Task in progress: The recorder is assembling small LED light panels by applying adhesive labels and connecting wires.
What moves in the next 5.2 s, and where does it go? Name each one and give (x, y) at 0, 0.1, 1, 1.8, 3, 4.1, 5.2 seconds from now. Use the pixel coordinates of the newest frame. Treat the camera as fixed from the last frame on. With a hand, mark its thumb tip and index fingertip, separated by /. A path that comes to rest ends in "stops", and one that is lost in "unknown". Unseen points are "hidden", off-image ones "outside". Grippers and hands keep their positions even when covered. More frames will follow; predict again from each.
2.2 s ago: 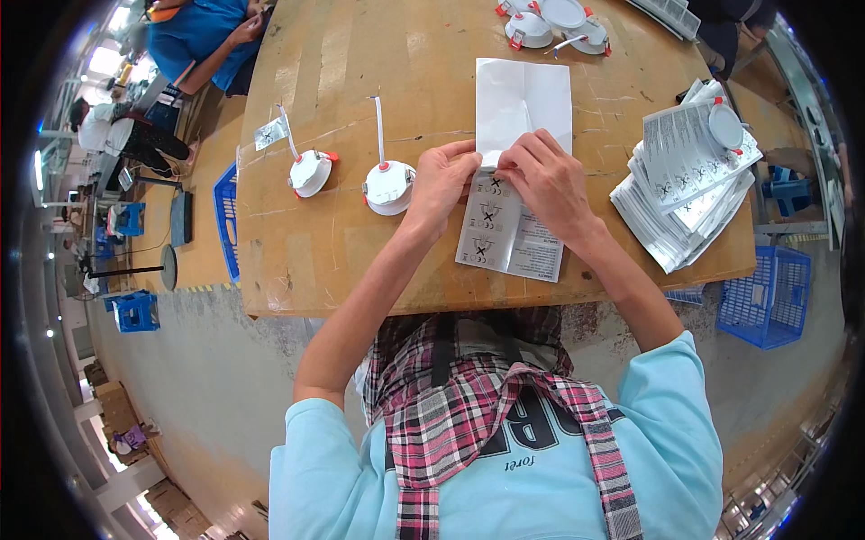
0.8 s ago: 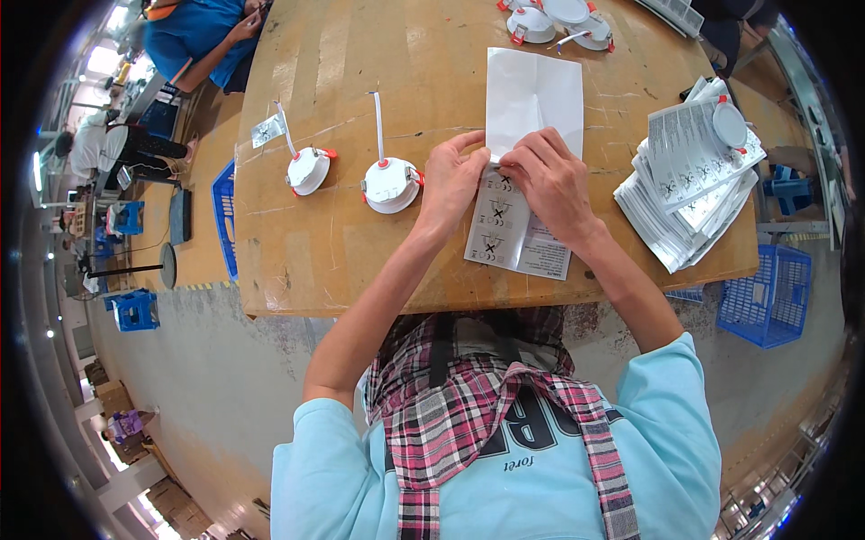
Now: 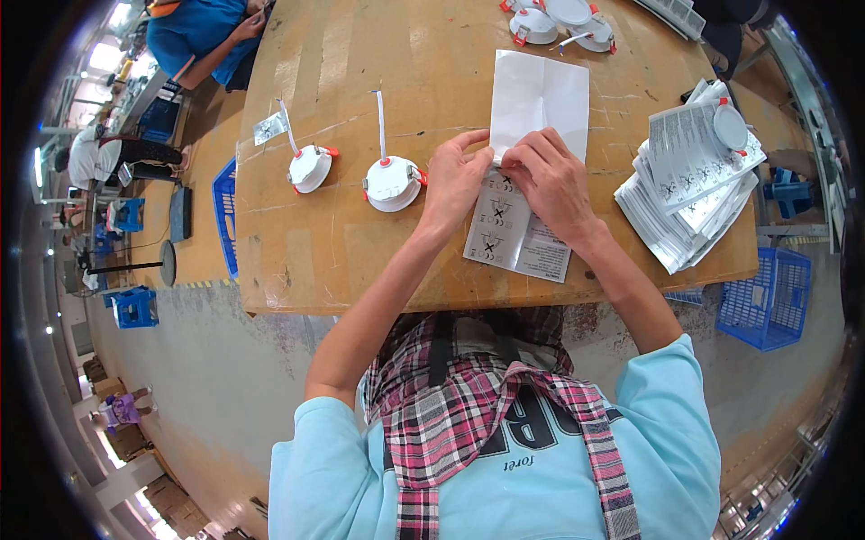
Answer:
white label backing sheet: (532, 154) (532, 154) (531, 158) (543, 175) stops
silver printed adhesive label: (508, 182) (510, 183) (509, 184) (688, 138) (414, 171) (420, 172) (413, 144)
left hand: (490, 152)/(489, 136) (490, 150)/(491, 138) (486, 146)/(489, 135) (487, 165)/(471, 131) (397, 163)/(411, 157) (391, 164)/(405, 164) (388, 137)/(396, 139)
right hand: (508, 169)/(514, 163) (506, 170)/(512, 165) (517, 171)/(519, 158) (730, 121)/(725, 129) (448, 180)/(449, 164) (439, 167)/(443, 164) (431, 134)/(428, 129)

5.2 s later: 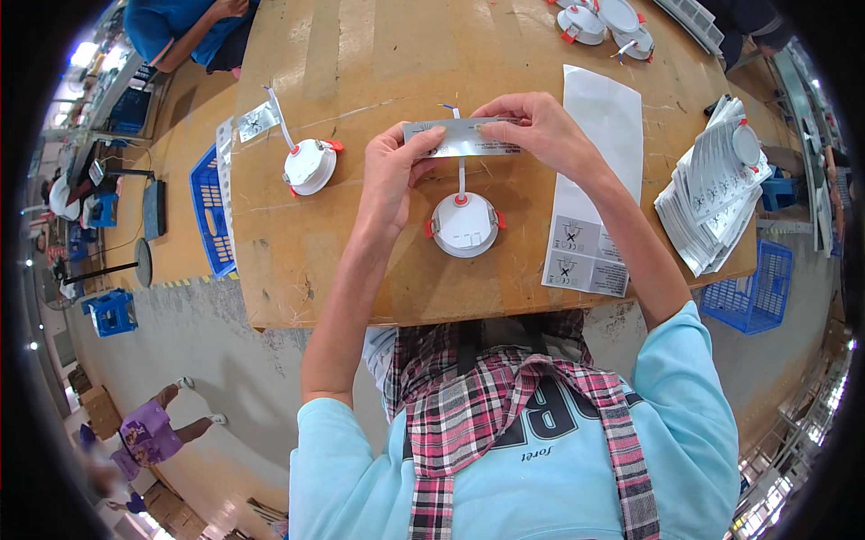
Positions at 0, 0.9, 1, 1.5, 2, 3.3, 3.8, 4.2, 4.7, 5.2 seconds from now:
silver printed adhesive label: (462, 138) (463, 140) (464, 142) (469, 140) (479, 121) (479, 159) (476, 146) (481, 134) (486, 127) (488, 126)
round white LED light with red clips and wire: (464, 224) (464, 224) (464, 224) (465, 223) (466, 202) (468, 224) (474, 219) (474, 216) (478, 212) (478, 208)
left hand: (436, 128)/(440, 130) (440, 130)/(445, 131) (440, 131)/(447, 131) (445, 127)/(456, 125) (479, 205)/(461, 170) (499, 124)/(540, 133) (480, 122)/(486, 127) (460, 120)/(469, 125) (459, 119)/(473, 120) (461, 119)/(475, 119)
right hand: (486, 129)/(476, 122) (488, 130)/(482, 123) (495, 123)/(490, 121) (469, 132)/(473, 135) (486, 105)/(492, 117) (491, 151)/(498, 136) (497, 145)/(513, 127) (502, 126)/(511, 128) (510, 118)/(512, 116) (510, 116)/(513, 111)

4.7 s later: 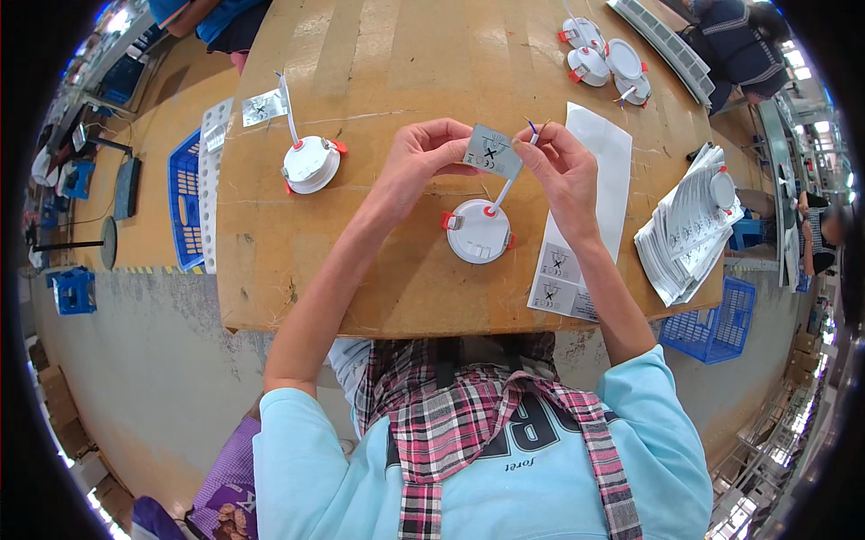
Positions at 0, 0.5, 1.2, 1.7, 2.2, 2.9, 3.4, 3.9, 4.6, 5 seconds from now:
silver printed adhesive label: (495, 151) (496, 150) (500, 149) (503, 146) (505, 147) (507, 152) (499, 164) (478, 156) (310, 34) (322, 38)
round white LED light with red clips and wire: (478, 231) (479, 228) (485, 229) (488, 227) (493, 226) (497, 231) (496, 244) (477, 231) (364, 84) (373, 81)
round white LED light with red clips and wire: (634, 86) (634, 86) (634, 86) (634, 86) (634, 86) (634, 86) (634, 86) (634, 86) (634, 86) (614, 105)
left hand: (471, 140)/(482, 143) (474, 140)/(485, 142) (474, 138)/(484, 139) (471, 136)/(483, 138) (484, 144)/(485, 148) (479, 138)/(484, 150) (480, 145)/(481, 149) (492, 253)/(495, 219) (378, 92)/(357, 63) (519, 243)/(533, 201)
right hand: (519, 146)/(519, 144) (520, 144)/(521, 139) (518, 142)/(519, 140) (520, 139)/(518, 139) (520, 134)/(516, 136) (511, 145)/(505, 159) (512, 153)/(508, 170) (501, 151)/(490, 165) (630, 117)/(634, 101) (628, 78)/(625, 69)

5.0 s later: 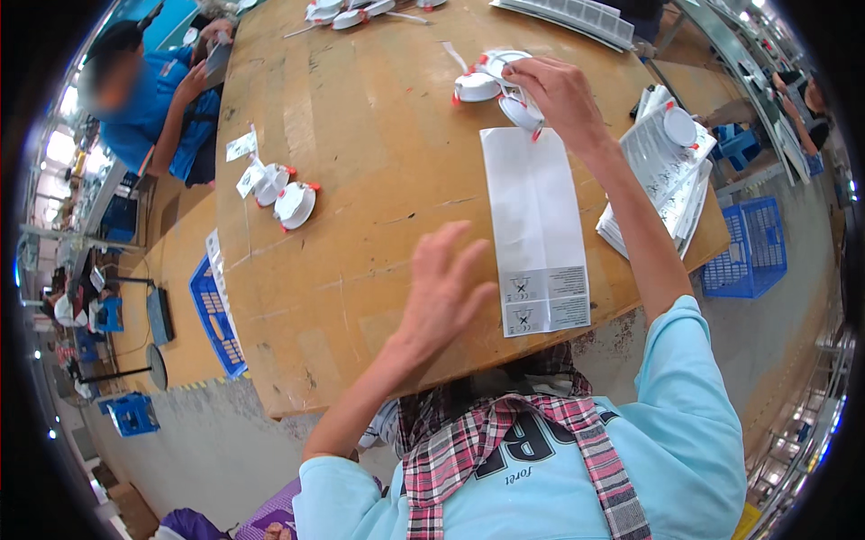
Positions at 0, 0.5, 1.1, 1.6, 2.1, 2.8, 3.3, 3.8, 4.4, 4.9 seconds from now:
white label backing sheet: (537, 227) (537, 227) (537, 227) (537, 227) (523, 234) (523, 238) (521, 238) (526, 237) (525, 238) (530, 244)
silver printed adhesive label: (543, 283) (543, 283) (543, 283) (543, 283) (527, 286) (528, 296) (526, 292) (527, 294) (528, 301) (563, 285)
round white LED light with red clips and wire: (520, 111) (412, 215) (402, 207) stops
left hand: (480, 282)/(476, 241) (510, 318)/(509, 277) (487, 300)/(466, 253) (499, 269)/(502, 272) (489, 261)/(499, 268) (491, 273)/(493, 261) stops
right hand: (516, 79)/(511, 71) (409, 142)/(412, 142) (519, 245)/(511, 236) (527, 242)/(519, 233) (515, 282)/(516, 269) (515, 289)/(523, 278) (516, 293)/(525, 281) (517, 293)/(520, 283) (515, 289)/(522, 280) (572, 265)/(577, 259)

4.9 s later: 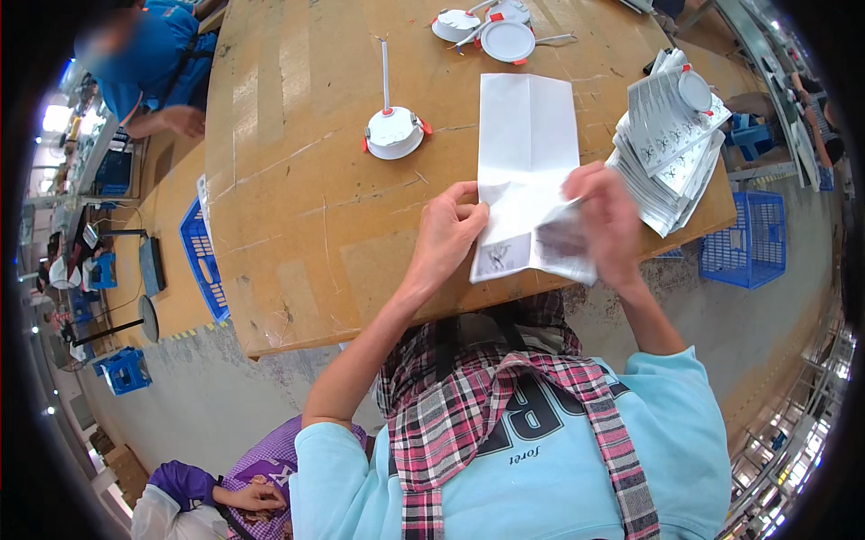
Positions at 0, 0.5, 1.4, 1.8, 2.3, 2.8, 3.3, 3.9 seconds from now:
silver printed adhesive label: (562, 224) (606, 186) (517, 155) (487, 179) (448, 186) (421, 143) stops
round white LED light with red clips and wire: (395, 132) (395, 132) (398, 142) (425, 222) stops
left hand: (486, 206)/(484, 191) (512, 202)/(480, 157) (419, 150)/(384, 119) (437, 232)/(375, 184) (427, 177)/(425, 166) (404, 139)/(402, 143) (397, 135)/(398, 137) (396, 136)/(399, 136)
right hand: (573, 203)/(580, 198) (605, 142)/(606, 142) (539, 156)/(540, 154) (492, 161)/(491, 159) (463, 175)/(461, 169) (442, 133)/(441, 134) (436, 130)/(432, 128) (435, 131)/(431, 129)

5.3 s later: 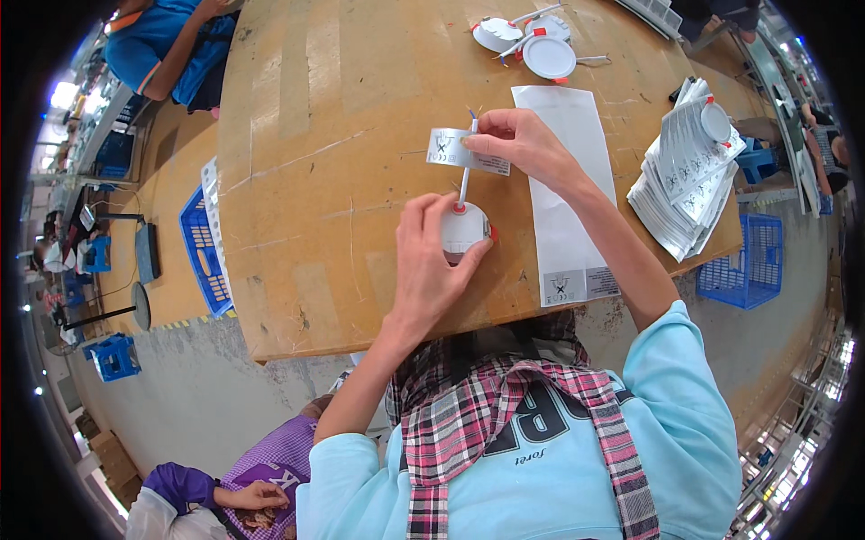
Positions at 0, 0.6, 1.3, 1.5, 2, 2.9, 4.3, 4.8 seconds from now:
round white LED light with red clips and wire: (462, 229) (467, 238) (475, 242) (475, 243) (474, 241) (474, 239) (477, 236) (480, 232)
left hand: (479, 238)/(444, 194) (485, 254)/(459, 212) (400, 162)/(406, 144) (463, 137)/(475, 122) (466, 151)/(470, 149) (443, 139)/(455, 143) (432, 138)/(448, 141) (435, 138)/(449, 142)
right hand: (467, 146)/(474, 148) (482, 113)/(484, 122) (475, 142)/(486, 151) (477, 143)/(486, 153) (484, 146)/(492, 152) (485, 140)/(486, 145) (479, 136)/(477, 134) (475, 133)/(473, 129)

